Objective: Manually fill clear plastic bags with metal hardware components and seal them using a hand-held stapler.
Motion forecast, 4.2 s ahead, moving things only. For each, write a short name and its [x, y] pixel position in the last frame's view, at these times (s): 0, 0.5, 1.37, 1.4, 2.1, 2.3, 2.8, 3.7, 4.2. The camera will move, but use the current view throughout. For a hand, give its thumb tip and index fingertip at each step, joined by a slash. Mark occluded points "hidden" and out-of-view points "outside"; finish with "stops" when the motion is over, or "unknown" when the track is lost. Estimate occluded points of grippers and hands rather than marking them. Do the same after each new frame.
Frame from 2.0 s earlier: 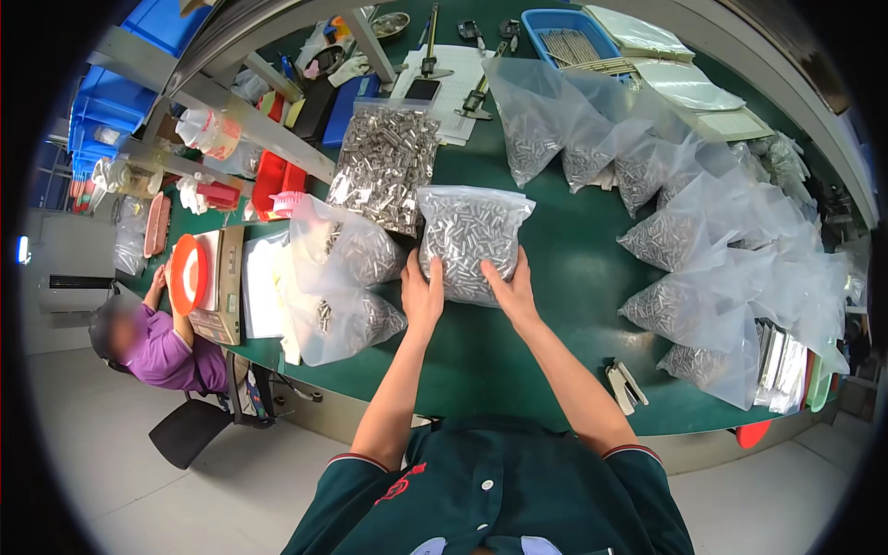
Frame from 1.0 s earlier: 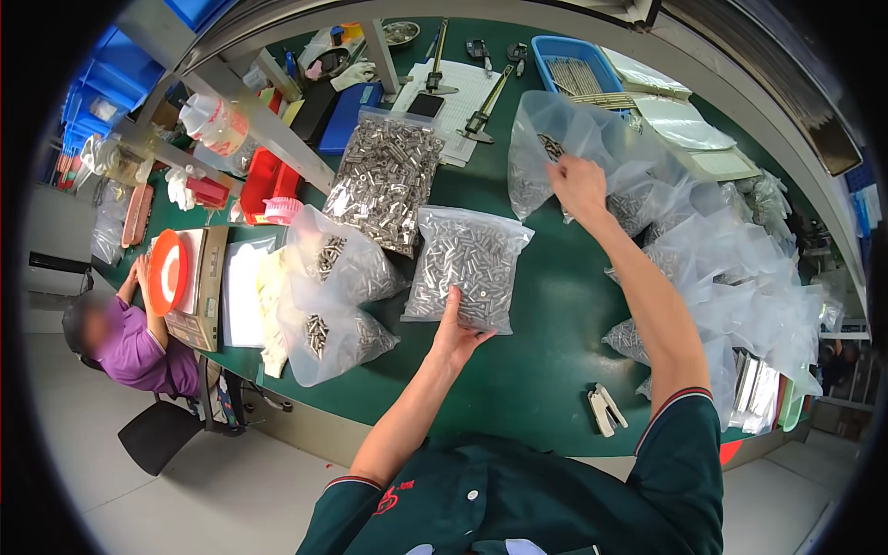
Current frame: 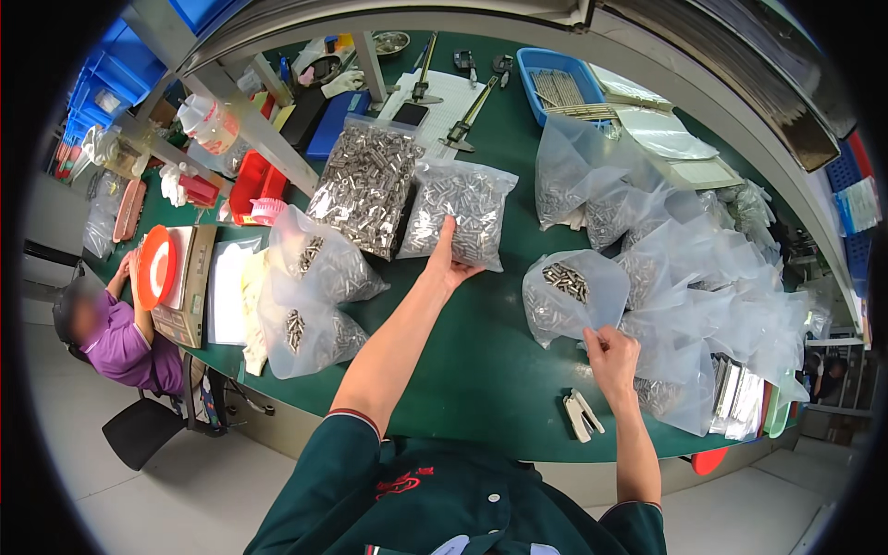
clear plastic bag of metal pins: [459, 212] [465, 191] [461, 201] stops
clear plastic bag of metal pins: [569, 296] [570, 299] [534, 330] [528, 342] [433, 438] [433, 444] [433, 439] [430, 440] [436, 454]
left hand: [445, 216]/[463, 232] [449, 191]/[469, 209] [503, 285]/[500, 285] [489, 303]/[486, 302] [375, 424]/[382, 413] [374, 448]/[378, 411] [401, 441]/[407, 427] [386, 434]/[387, 430] [376, 449]/[374, 452]
right hand: [584, 332]/[598, 349] [581, 329]/[595, 345] [547, 384]/[549, 387] [549, 391]/[551, 394] [484, 466]/[488, 461] [486, 473]/[496, 447] [465, 457]/[469, 445] [480, 452]/[479, 447] [500, 467]/[503, 465]

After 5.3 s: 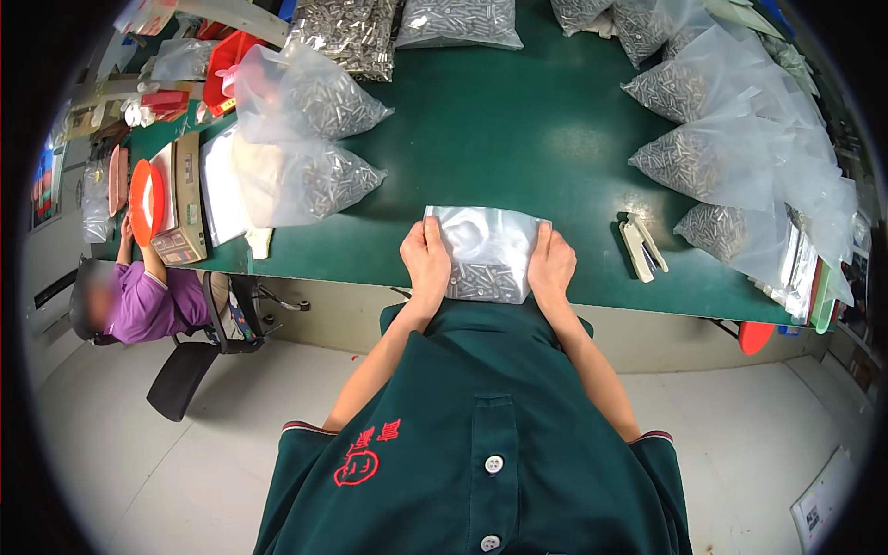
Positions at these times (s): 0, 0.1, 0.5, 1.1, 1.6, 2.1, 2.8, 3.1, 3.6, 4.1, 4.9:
left hand: [425, 219]/[431, 243] [427, 220]/[432, 243] [426, 222]/[432, 243] [423, 212]/[430, 231] [416, 215]/[417, 205] [426, 229]/[430, 218] [425, 223]/[427, 226] [428, 225]/[428, 231] [471, 223]/[468, 226] [474, 224]/[465, 223] [489, 251]/[464, 255]
right hand: [543, 226]/[538, 246] [539, 227]/[535, 246] [538, 228]/[529, 242] [544, 218]/[538, 230] [554, 222]/[554, 211] [546, 236]/[544, 228] [545, 232]/[544, 234] [542, 232]/[540, 235] [551, 237]/[558, 239] [520, 232]/[535, 240] [549, 246]/[571, 251]

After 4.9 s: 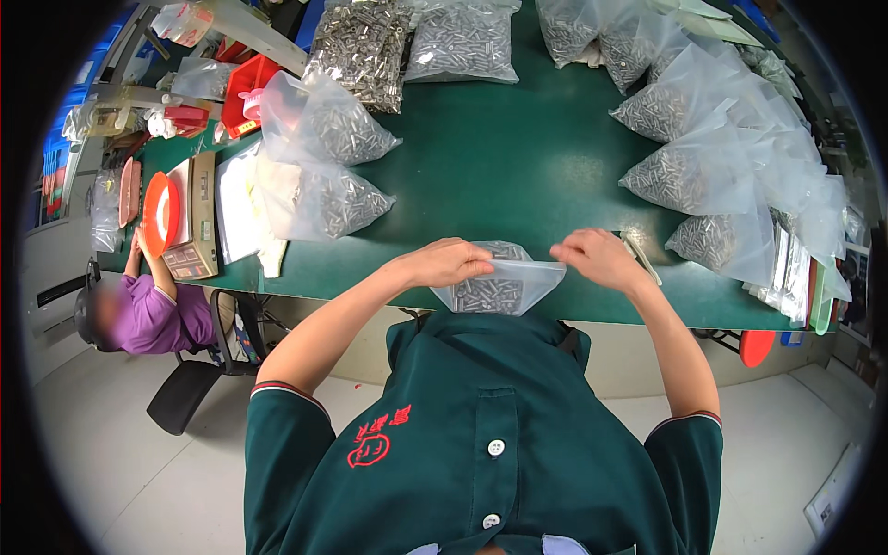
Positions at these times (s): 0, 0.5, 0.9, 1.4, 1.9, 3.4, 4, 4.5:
beige hand-held stapler: [641, 258] [641, 258] [641, 258] [641, 258] [641, 258] [587, 236] [572, 248] [568, 238]
left hand: [490, 267]/[466, 272] [469, 284]/[460, 273] [441, 261]/[432, 270] [460, 263]/[456, 259] [488, 265]/[479, 267] [504, 255]/[501, 258] [514, 261]/[517, 256] [526, 261]/[531, 255]
right hand: [545, 261]/[566, 266] [550, 279]/[553, 273] [545, 273]/[552, 277] [547, 266]/[555, 276] [509, 250]/[528, 256] [569, 230]/[569, 222] [557, 242]/[556, 238] [561, 231]/[556, 234]

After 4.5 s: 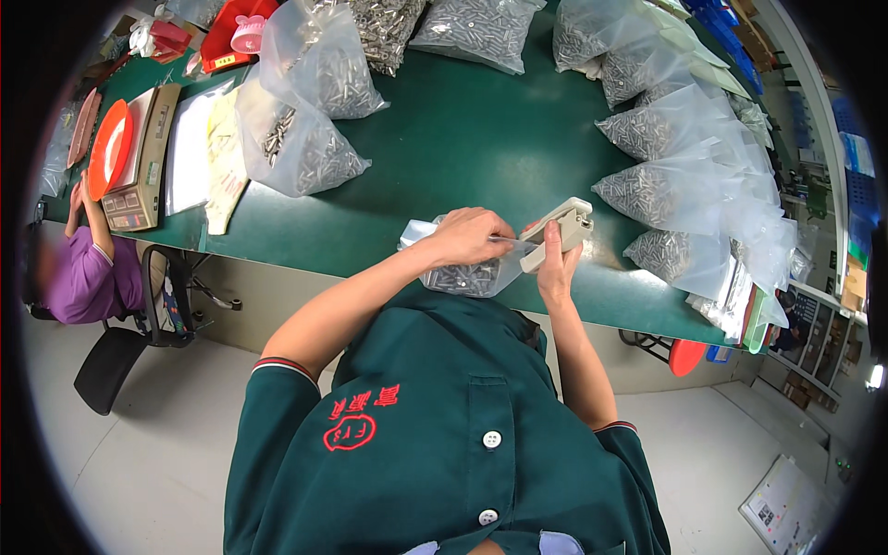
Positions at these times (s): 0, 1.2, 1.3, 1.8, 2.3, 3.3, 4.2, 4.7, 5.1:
clear plastic bag of metal pins: [466, 265] [466, 263] [465, 263] [464, 265] [463, 267] [460, 265] [445, 259] stops
beige hand-held stapler: [556, 232] [555, 222] [553, 220] [527, 210] [523, 212] [487, 203] [489, 202] [438, 194] [431, 192]
left hand: [503, 248]/[505, 243] [480, 246]/[475, 240] [471, 244]/[465, 240] [473, 241]/[469, 240] [476, 242]/[471, 241] [440, 235]/[442, 231] [410, 231]/[412, 224] [407, 230]/[395, 224] [409, 233]/[403, 229]
right hand: [545, 224]/[537, 227] [542, 201]/[535, 211] [542, 200]/[536, 210] [515, 190]/[514, 201] [513, 191]/[508, 203] [480, 181]/[476, 194] [486, 180]/[481, 195] [434, 171]/[434, 185] [431, 167]/[426, 184]

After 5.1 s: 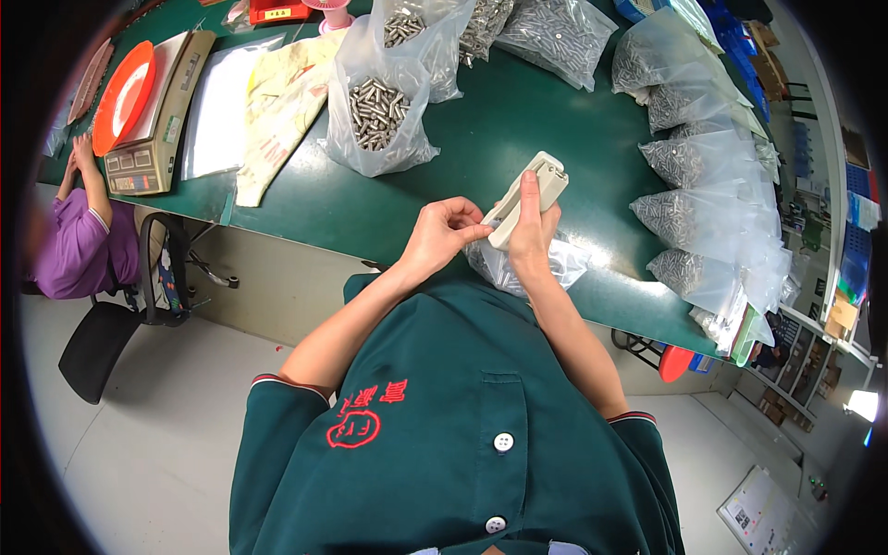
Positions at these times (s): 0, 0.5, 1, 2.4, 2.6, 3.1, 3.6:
clear plastic bag of metal pins: [522, 261] [534, 267] [532, 266] [519, 181] [511, 200] [527, 120] [522, 96]
beige hand-held stapler: [529, 198] [520, 191] [633, 234] [633, 279] stops
left hand: [485, 232]/[476, 227] [494, 251]/[478, 227] [494, 233]/[493, 235] [524, 162]/[467, 166] [508, 188]/[470, 183] [505, 104]/[477, 104] [521, 122]/[515, 84]
right hand: [525, 172]/[510, 187] [518, 168]/[505, 182] [637, 225]/[631, 226] [536, 175]/[543, 189] [540, 202]/[546, 214] [547, 124]/[554, 141] [515, 130]/[546, 130]

